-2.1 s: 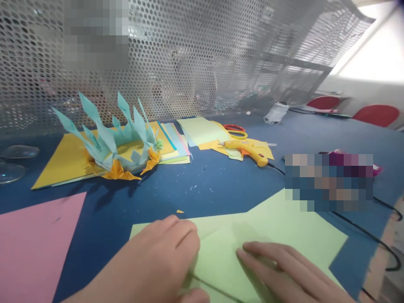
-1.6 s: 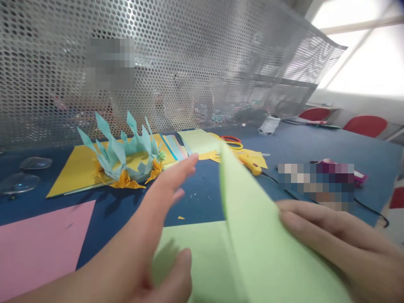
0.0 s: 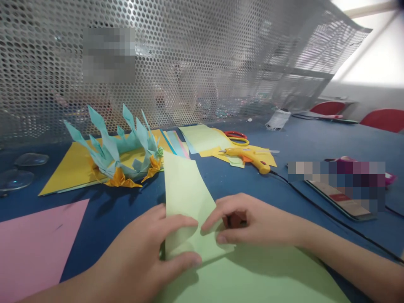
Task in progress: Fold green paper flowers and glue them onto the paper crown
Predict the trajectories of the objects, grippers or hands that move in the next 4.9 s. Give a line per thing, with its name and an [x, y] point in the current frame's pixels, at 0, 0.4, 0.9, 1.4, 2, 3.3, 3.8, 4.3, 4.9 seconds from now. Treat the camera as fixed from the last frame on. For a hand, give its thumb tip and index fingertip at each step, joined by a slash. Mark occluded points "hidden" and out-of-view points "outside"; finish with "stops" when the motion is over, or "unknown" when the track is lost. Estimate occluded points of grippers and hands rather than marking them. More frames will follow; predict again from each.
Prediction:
light green paper strip: [189, 206] [192, 194] [195, 199] [198, 200] [197, 197] [194, 195] [195, 197] [197, 195] [197, 193]
left hand: [194, 250]/[197, 228] [186, 236]/[204, 219] [192, 237]/[205, 220] [190, 237]/[205, 221] [192, 249]/[205, 217] [189, 248]/[211, 225] [193, 254]/[211, 224] [197, 259]/[211, 221] [192, 253]/[213, 219]
right hand: [218, 242]/[204, 236] [218, 227]/[204, 231] [224, 222]/[209, 233] [223, 240]/[211, 253] [222, 245]/[201, 255] [228, 234]/[208, 253] [224, 252]/[208, 257] [228, 248]/[205, 260] [235, 248]/[196, 258]

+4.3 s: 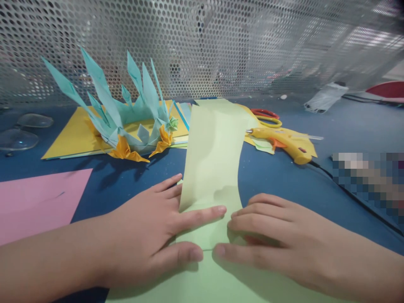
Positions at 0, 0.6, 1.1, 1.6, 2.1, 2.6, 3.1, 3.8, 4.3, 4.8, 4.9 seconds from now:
light green paper strip: [213, 178] [212, 177] [211, 177] [211, 177] [207, 185] [208, 187] [209, 188] [206, 185] [205, 181] [207, 184] [215, 196]
left hand: [208, 251]/[226, 210] [201, 242]/[229, 209] [201, 239]/[227, 211] [199, 242]/[227, 213] [203, 240]/[220, 197] [205, 243]/[217, 199] [203, 238]/[218, 202] [189, 233]/[207, 196] [183, 228]/[204, 197] [190, 232]/[211, 196] [195, 244]/[224, 219]
right hand: [251, 248]/[217, 254] [253, 245]/[207, 250] [256, 241]/[214, 254] [297, 253]/[253, 262] [253, 254]/[232, 256] [263, 238]/[221, 250] [319, 246]/[269, 251] [240, 253]/[208, 253] [211, 257]/[171, 253] [268, 230]/[224, 244] [265, 223]/[221, 231]

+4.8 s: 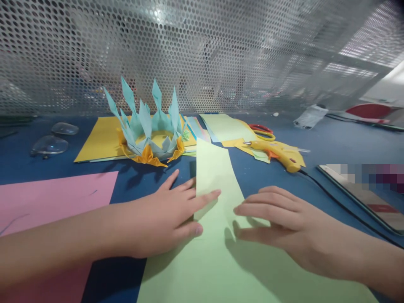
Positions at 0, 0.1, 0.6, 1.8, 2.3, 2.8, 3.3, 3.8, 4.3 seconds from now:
light green paper strip: [218, 185] [227, 193] [260, 279] [252, 262] [257, 258] [254, 256] [257, 256] stops
left hand: [206, 224]/[221, 196] [213, 231]/[234, 213] unknown
right hand: [270, 221]/[235, 233] [268, 214]/[234, 220] [256, 247]/[261, 250] [217, 221]/[219, 230] [222, 220]/[225, 231] [223, 219]/[227, 233] [226, 222]/[226, 236] [227, 224]/[228, 235] [228, 224]/[232, 237]

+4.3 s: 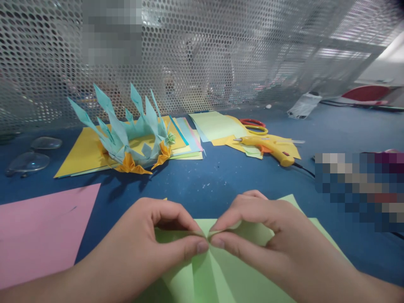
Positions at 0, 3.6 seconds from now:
light green paper strip: [246, 269] [265, 242]
right hand: [213, 234]/[216, 250] [263, 203]/[266, 207]

